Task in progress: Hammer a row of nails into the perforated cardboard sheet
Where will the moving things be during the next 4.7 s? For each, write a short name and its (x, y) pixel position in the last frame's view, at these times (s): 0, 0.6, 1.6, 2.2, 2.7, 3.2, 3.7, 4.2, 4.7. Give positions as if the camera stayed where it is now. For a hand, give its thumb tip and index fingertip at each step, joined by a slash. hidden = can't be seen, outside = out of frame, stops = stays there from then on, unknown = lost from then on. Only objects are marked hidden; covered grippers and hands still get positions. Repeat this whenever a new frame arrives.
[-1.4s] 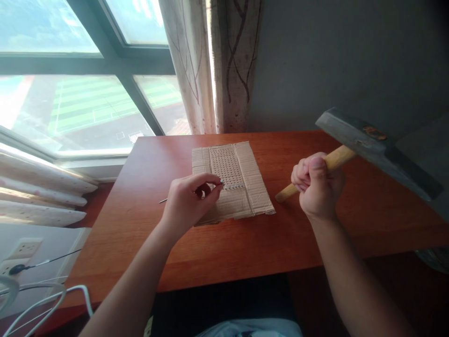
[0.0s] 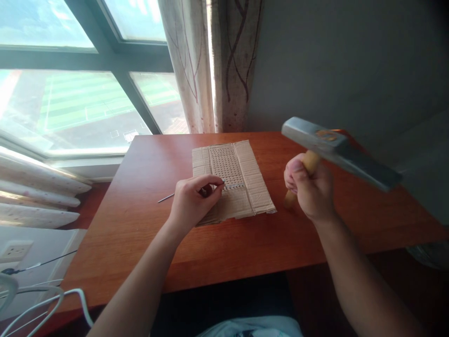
hammer with wooden handle: (311, 162) (264, 175) (266, 188) (267, 190) (268, 192) (309, 157) (337, 156) (345, 153) (347, 150)
metal nail: (166, 198) (166, 198) (166, 198) (166, 198) (166, 198) (169, 198) (171, 198) (198, 182) (219, 185)
left hand: (219, 188)/(222, 187) (220, 189)/(223, 187) (220, 190)/(225, 189) (220, 190)/(223, 188) (215, 192)/(219, 183) (180, 186)/(181, 179) (168, 198)/(169, 202) (198, 187)/(195, 183) (215, 188)/(215, 187)
right hand: (291, 163)/(292, 179) (251, 182)/(274, 194) (247, 189)/(264, 199) (247, 191)/(262, 201) (247, 193)/(264, 201) (293, 160)/(302, 177) (319, 152)/(319, 176) (325, 151)/(324, 175) (327, 148)/(326, 173)

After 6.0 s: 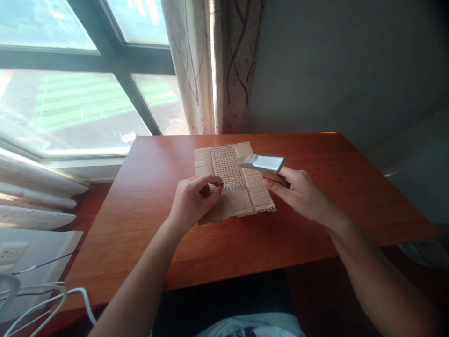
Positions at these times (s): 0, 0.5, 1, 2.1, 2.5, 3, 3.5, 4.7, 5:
hammer with wooden handle: (281, 182) (264, 180) (262, 185) (262, 187) (263, 188) (261, 191) (261, 193) (288, 184) (283, 183)
left hand: (219, 188)/(220, 188) (218, 189)/(221, 188) (218, 189)/(221, 187) (218, 190)/(221, 190) (218, 191)/(220, 186) (218, 193)/(218, 177) (219, 192)/(220, 178) (208, 189)/(217, 186) (198, 182)/(206, 178)
right hand: (264, 183)/(274, 190) (248, 185)/(268, 194) (248, 186)/(261, 197) (247, 188)/(262, 197) (248, 190)/(261, 199) (247, 191)/(260, 200) (245, 193)/(257, 202) (279, 172)/(281, 173) (274, 171)/(276, 173)

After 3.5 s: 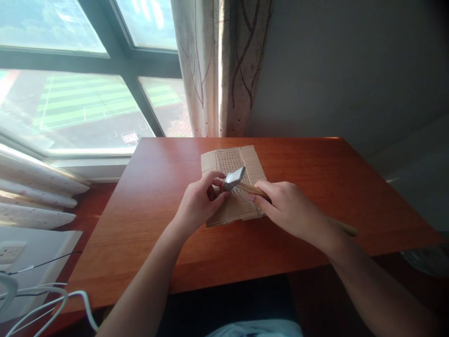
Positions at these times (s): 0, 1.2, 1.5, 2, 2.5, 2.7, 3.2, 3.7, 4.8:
hammer with wooden handle: (268, 197) (292, 188) (287, 187) (281, 184) (285, 182) stops
left hand: (224, 195)/(225, 181) (213, 191)/(222, 189) (204, 184)/(212, 180) (198, 179)/(202, 173) (205, 178)/(206, 175) (215, 189)/(218, 183) (218, 191)/(220, 185) (218, 190)/(220, 183) (213, 189)/(217, 180)
right hand: (251, 196)/(263, 205) (283, 176)/(284, 176) (277, 174)/(279, 176) (272, 170)/(274, 170) (271, 174)/(256, 175) (267, 178)/(255, 179) (260, 183)/(251, 185) (260, 182)/(254, 179) (272, 175)/(266, 175)

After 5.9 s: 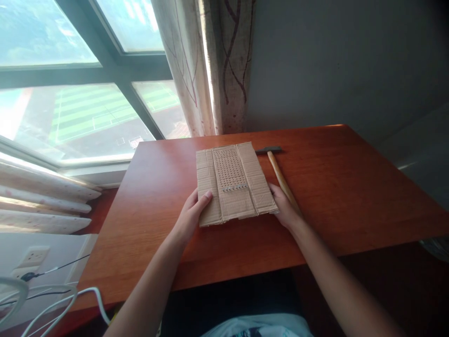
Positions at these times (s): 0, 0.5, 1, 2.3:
perforated cardboard sheet: (234, 182) (282, 161) (307, 154) (304, 150)
left hand: (211, 192)/(215, 185) (263, 171)/(262, 167) (291, 159)/(289, 157) (244, 199)/(246, 194)

